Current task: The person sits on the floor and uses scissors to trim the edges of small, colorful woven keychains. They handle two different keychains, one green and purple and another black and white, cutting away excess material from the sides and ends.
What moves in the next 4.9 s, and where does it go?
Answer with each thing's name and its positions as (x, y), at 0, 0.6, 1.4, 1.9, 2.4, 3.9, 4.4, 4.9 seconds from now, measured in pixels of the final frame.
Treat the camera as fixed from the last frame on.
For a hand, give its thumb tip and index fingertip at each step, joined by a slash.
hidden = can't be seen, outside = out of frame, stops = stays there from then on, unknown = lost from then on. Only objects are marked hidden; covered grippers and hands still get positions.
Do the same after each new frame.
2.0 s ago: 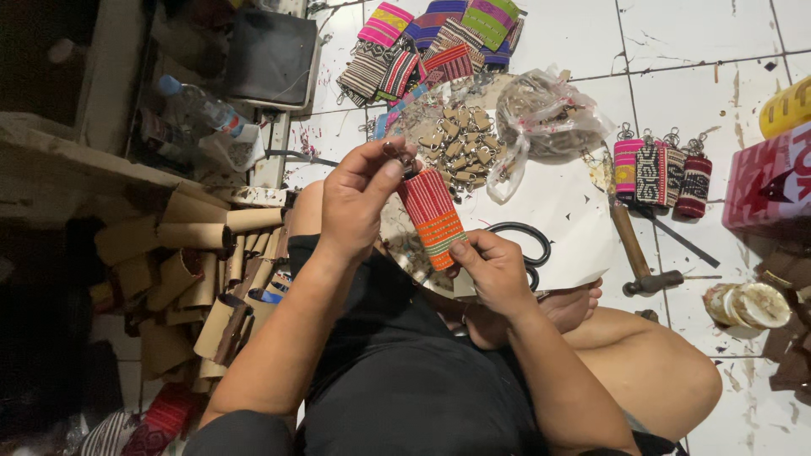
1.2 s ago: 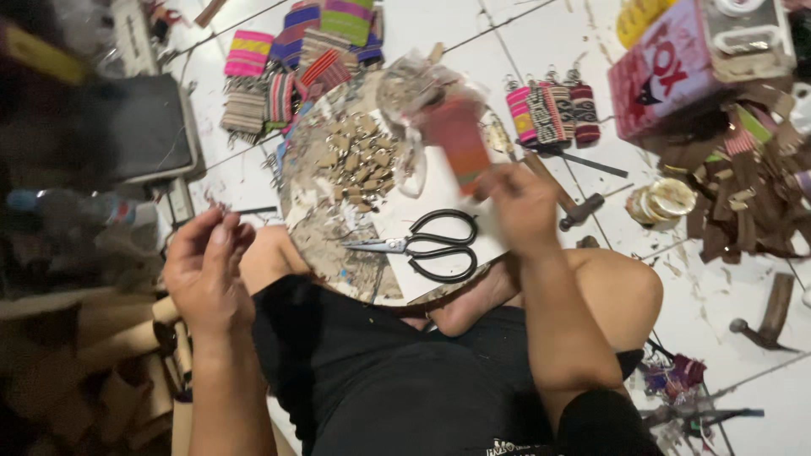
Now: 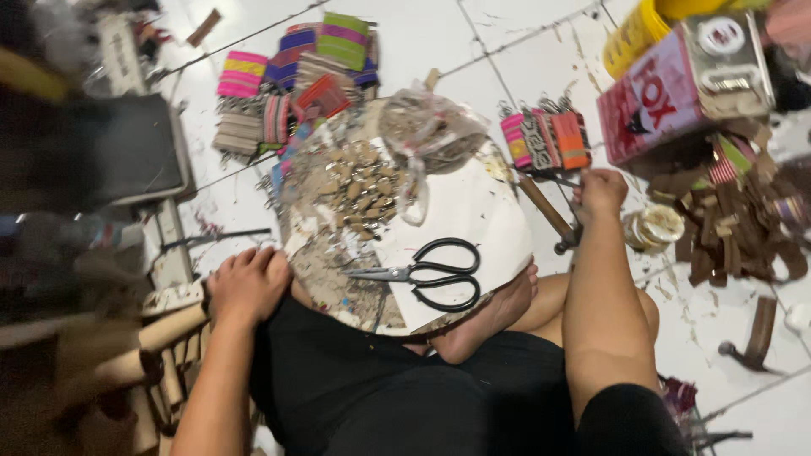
green and purple woven keychain with black lining: hidden (277, 225) (288, 215) (194, 208) (285, 274) (249, 341) (307, 323) (332, 333)
black scissors: (421, 274) (421, 274) (421, 274) (421, 274) (421, 274) (415, 266) (406, 260) (401, 268)
left hand: (288, 265)/(274, 250) (264, 238)/(257, 237) (289, 222)/(269, 199) (190, 224)/(184, 214) (253, 305)/(254, 277) (225, 343)/(226, 307) (289, 336)/(295, 297) (327, 347)/(326, 304)
right hand: (583, 169)/(585, 171) (549, 192)/(556, 194) (540, 193)/(549, 194) (573, 167)/(575, 170) (398, 237)/(397, 211) (445, 290)/(439, 260) (411, 296)/(430, 277) (401, 294)/(429, 281)

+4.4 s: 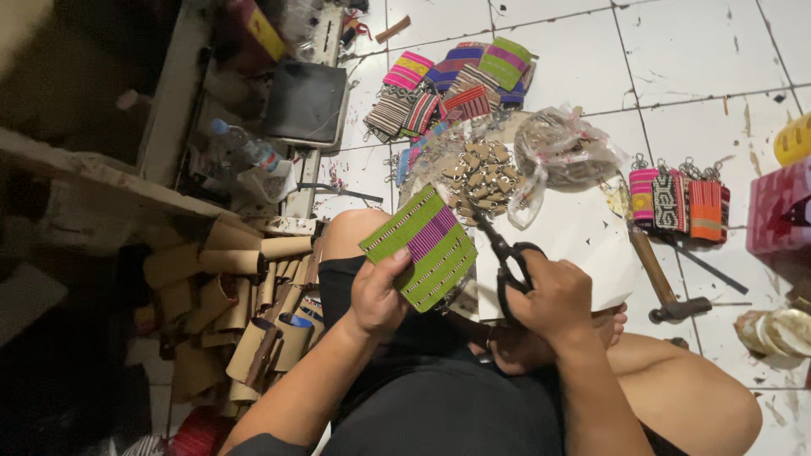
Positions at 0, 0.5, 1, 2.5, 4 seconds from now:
green and purple woven keychain with black lining: (421, 248) (442, 255) (443, 259) (458, 264) (450, 258)
black scissors: (502, 250) (497, 252) (498, 256) (548, 247) (573, 240)
left hand: (402, 255)/(416, 228) (432, 267)/(444, 236) (440, 272)/(451, 245) (462, 289)/(474, 259) (422, 217)/(428, 212)
right hand: (500, 275)/(523, 265) (494, 266)/(523, 265) (491, 275)/(520, 263) (511, 280)/(508, 261) (557, 261)/(528, 251)

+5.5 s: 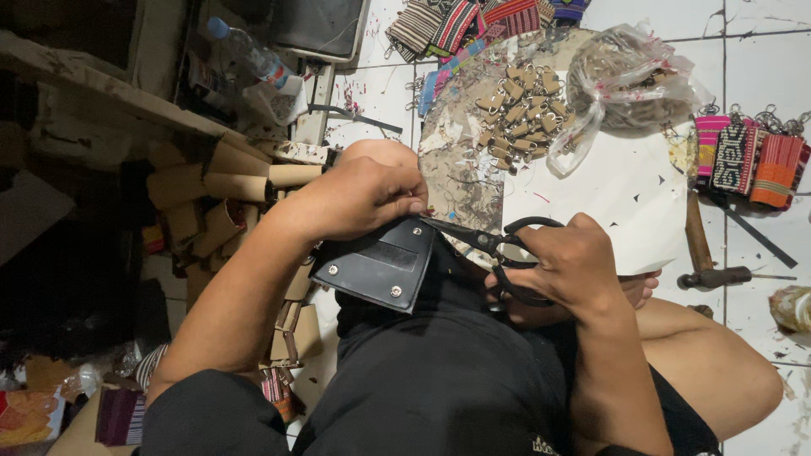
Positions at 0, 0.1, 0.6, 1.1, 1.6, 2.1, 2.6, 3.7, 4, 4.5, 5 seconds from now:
green and purple woven keychain with black lining: (378, 262) (381, 261) (455, 236) (459, 236) (459, 236) (459, 236) (460, 226) (463, 210) (463, 206) (467, 206) (485, 124)
black scissors: (492, 246) (496, 243) (559, 216) (531, 263) (525, 274) (571, 225) (534, 264) (562, 216) (567, 208) (598, 126) (716, 94)
left hand: (431, 201)/(422, 202) (433, 196)/(424, 195) (487, 198)/(493, 168) (490, 227)/(494, 213) (469, 241)/(469, 227) (391, 152)/(357, 71) (445, 259)/(477, 206) (454, 244)/(482, 191) (457, 240)/(483, 187) (462, 237)/(486, 185) (480, 123)/(498, 145)
right hand: (494, 277)/(519, 243) (497, 273)/(521, 241) (532, 253)/(547, 224) (514, 314)/(501, 292) (519, 331)/(499, 302) (546, 258)/(552, 234) (548, 296)/(562, 274) (562, 250)/(581, 233) (556, 237)/(581, 224) (533, 169)/(578, 142) (658, 149)/(617, 119)

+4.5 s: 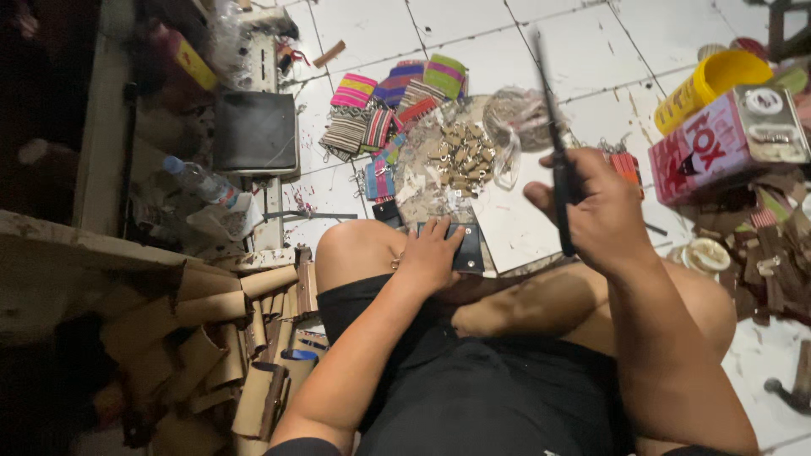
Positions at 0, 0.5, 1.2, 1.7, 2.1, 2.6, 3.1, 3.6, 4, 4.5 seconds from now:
green and purple woven keychain with black lining: (456, 248) (478, 172) (519, 187) (499, 168) (507, 187) (496, 179) (517, 181) (513, 180) (510, 177) (509, 168)
black scissors: (558, 152) (601, 125) (566, 159) (553, 168) (609, 168) (559, 166) (552, 184) (550, 187) (547, 188) (530, 202)
left hand: (457, 277)/(461, 230) (468, 174)/(481, 188) (525, 187)/(487, 163) (507, 165)/(457, 140) (516, 187)/(467, 157) (501, 178)/(443, 145) (518, 182)/(462, 143) (518, 181)/(461, 143) (512, 182)/(454, 139) (510, 184)/(450, 123)
right hand: (527, 189)/(547, 166) (588, 161)/(546, 154) (525, 199)/(526, 186) (563, 197)/(509, 181) (541, 180)/(549, 166) (548, 191)/(522, 169) (559, 214)/(498, 189) (562, 216)/(500, 202) (557, 222)/(518, 221) (551, 247)/(516, 235)

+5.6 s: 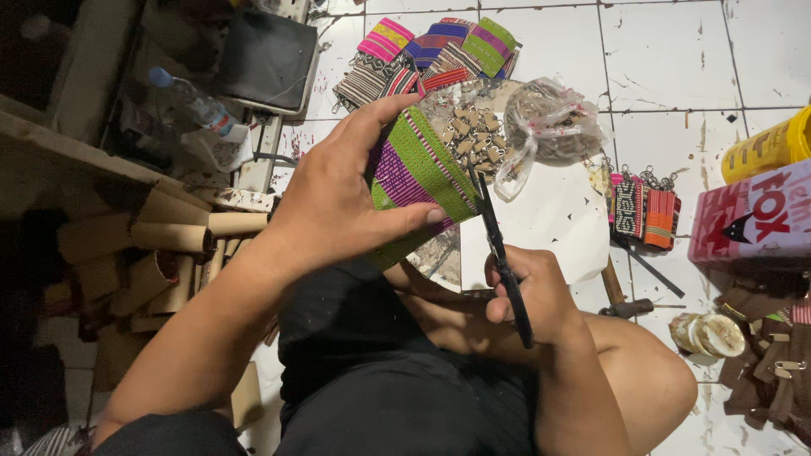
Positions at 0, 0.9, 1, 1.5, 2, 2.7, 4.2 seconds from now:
green and purple woven keychain with black lining: (418, 180) (455, 237) (460, 246) (447, 271) (449, 285) (471, 207) (423, 185)
black scissors: (498, 251) (553, 225) (543, 230) (529, 241) (518, 240) (578, 207) (525, 210)
left hand: (438, 215)/(415, 101) (462, 257)/(464, 181) (468, 252)/(461, 200) (456, 218)/(461, 223) (467, 235)/(470, 239) (452, 241)/(457, 213) (443, 190)/(429, 166)
right hand: (496, 306)/(499, 288) (487, 255)/(494, 243) (485, 259)/(489, 260) (483, 274)/(493, 270) (475, 271)/(485, 266) (501, 230)/(493, 227) (520, 258)/(481, 210)

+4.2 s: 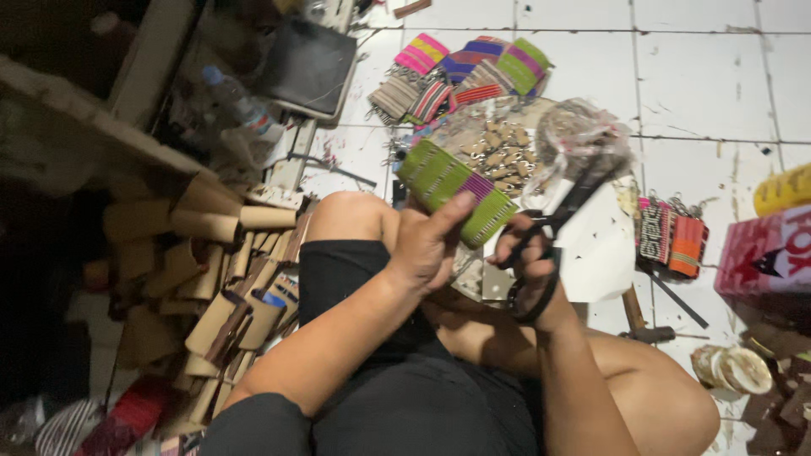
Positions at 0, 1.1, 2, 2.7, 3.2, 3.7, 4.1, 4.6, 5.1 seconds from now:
green and purple woven keychain with black lining: (456, 193) (470, 203) (469, 204) (455, 193) (443, 175) (490, 262) (487, 270) (475, 282) (495, 309)
black scissors: (554, 224) (527, 245) (529, 248) (523, 254) (516, 249) (582, 240) (586, 232) (576, 231) (577, 233)
left hand: (477, 198)/(463, 175) (478, 206)/(475, 176) (482, 209)/(470, 171) (469, 196)/(456, 160) (461, 187)/(434, 143) (486, 242)/(481, 214) (457, 219)/(473, 228) (454, 219)/(465, 232) (484, 271)/(487, 265)
right hand: (547, 270)/(509, 221) (518, 291)/(489, 274) (517, 298)/(499, 278) (513, 310)/(505, 281) (500, 303)/(509, 288) (513, 251)/(514, 252) (523, 254)/(522, 250) (511, 263)/(514, 256) (515, 270)/(513, 267)

